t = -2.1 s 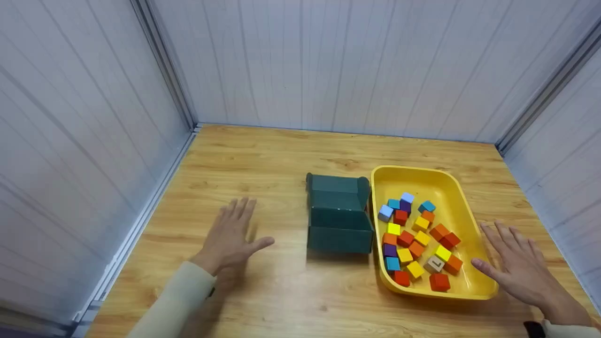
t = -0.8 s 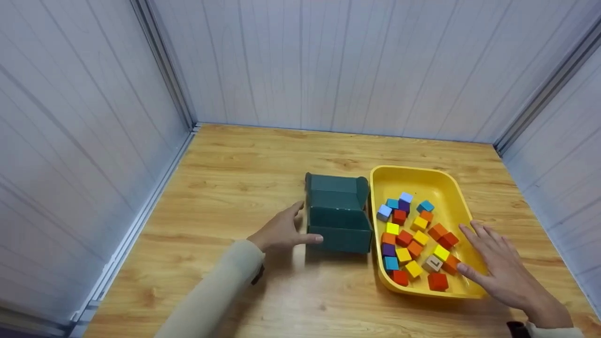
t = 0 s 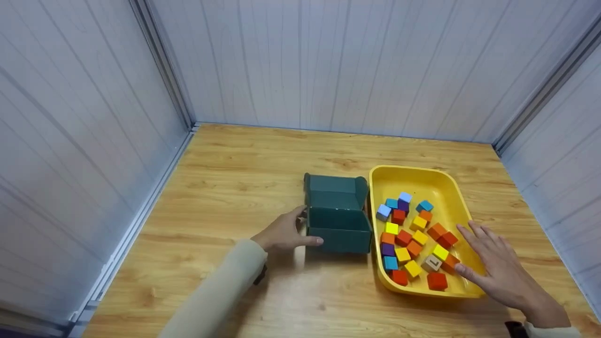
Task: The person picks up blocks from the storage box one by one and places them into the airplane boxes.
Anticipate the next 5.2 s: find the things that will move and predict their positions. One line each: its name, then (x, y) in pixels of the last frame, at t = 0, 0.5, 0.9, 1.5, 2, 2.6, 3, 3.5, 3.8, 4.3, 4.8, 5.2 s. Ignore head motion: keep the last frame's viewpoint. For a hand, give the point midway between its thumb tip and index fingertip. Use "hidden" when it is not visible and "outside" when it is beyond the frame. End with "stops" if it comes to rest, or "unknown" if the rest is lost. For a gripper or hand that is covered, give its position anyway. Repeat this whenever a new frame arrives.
golden yellow block: (412, 269) (412, 269) (412, 269) (412, 269) (412, 269) (412, 269) (412, 269) (412, 269) (413, 271) (409, 254) (368, 236) (344, 232)
left hand: (312, 220) (313, 227) (313, 232) stops
right hand: (453, 243) (451, 244) (449, 243) (444, 243) (436, 243) (417, 264) (412, 269) (410, 271) (410, 270) (405, 257) (367, 238) (345, 233)

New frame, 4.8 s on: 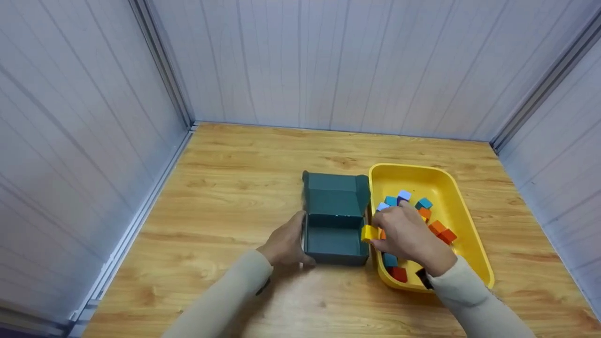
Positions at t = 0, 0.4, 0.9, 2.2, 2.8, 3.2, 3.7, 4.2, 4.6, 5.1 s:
golden yellow block: (369, 234) (344, 230) (325, 229) (311, 228) stops
right hand: (368, 235) (345, 231) (328, 227) (315, 222) (344, 200) (371, 183) (382, 203) (380, 210) (380, 208) (383, 205)

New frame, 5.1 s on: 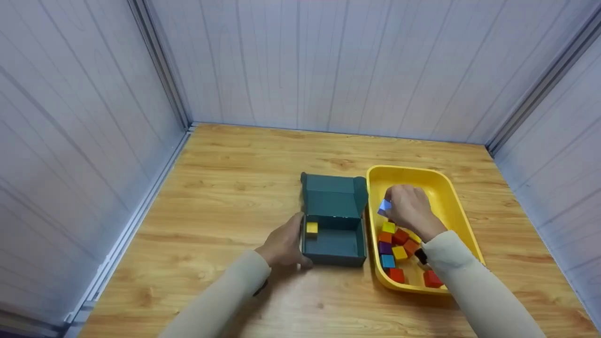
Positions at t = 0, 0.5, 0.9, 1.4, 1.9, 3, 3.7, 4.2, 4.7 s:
light blue block: (384, 207) (357, 217) (329, 232) (314, 240) hidden (312, 240) stops
right hand: (381, 207) (352, 216) (327, 230) (314, 234) (311, 233) (367, 210) (393, 226) stops

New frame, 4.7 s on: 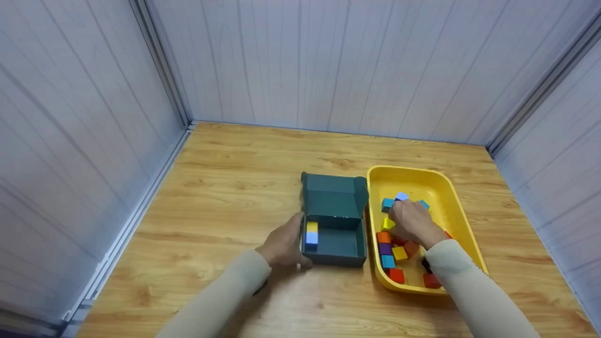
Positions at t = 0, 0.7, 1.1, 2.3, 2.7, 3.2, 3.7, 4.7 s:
lemon yellow block: (388, 223) (380, 223) (355, 232) (320, 246) (313, 248) stops
right hand: (392, 228) (380, 227) (354, 233) (320, 245) (314, 244) (313, 245) (334, 230) (396, 232)

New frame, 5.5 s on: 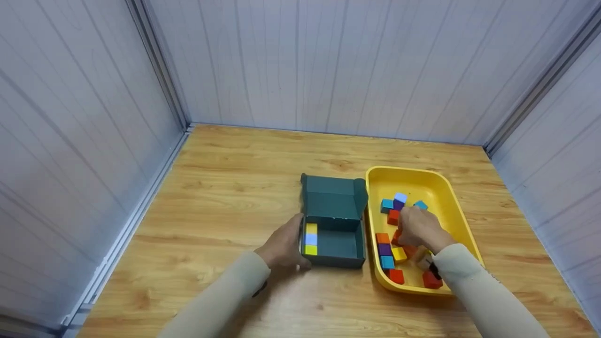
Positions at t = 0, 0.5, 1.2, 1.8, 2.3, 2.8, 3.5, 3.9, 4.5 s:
red block: (397, 238) (396, 231) (365, 226) (336, 230) (323, 230) stops
right hand: (394, 237) (394, 233) (363, 229) (337, 230) (327, 227) (320, 226) (337, 221) (363, 221) (382, 230)

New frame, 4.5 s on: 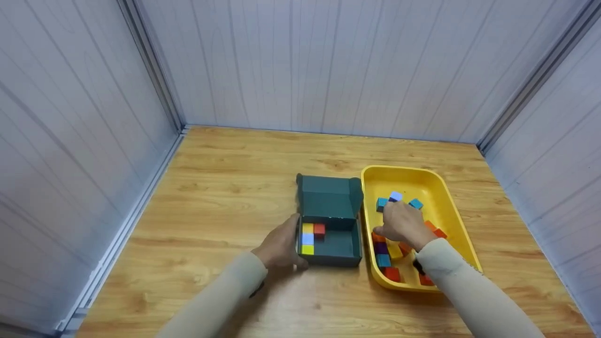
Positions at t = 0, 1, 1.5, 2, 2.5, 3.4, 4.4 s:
orange block: (378, 238) (377, 230) (377, 226) (370, 221) (341, 234) (319, 240) (317, 239)
right hand: (378, 228) (375, 233) (381, 226) (372, 225) (341, 236) (320, 234) (318, 231)

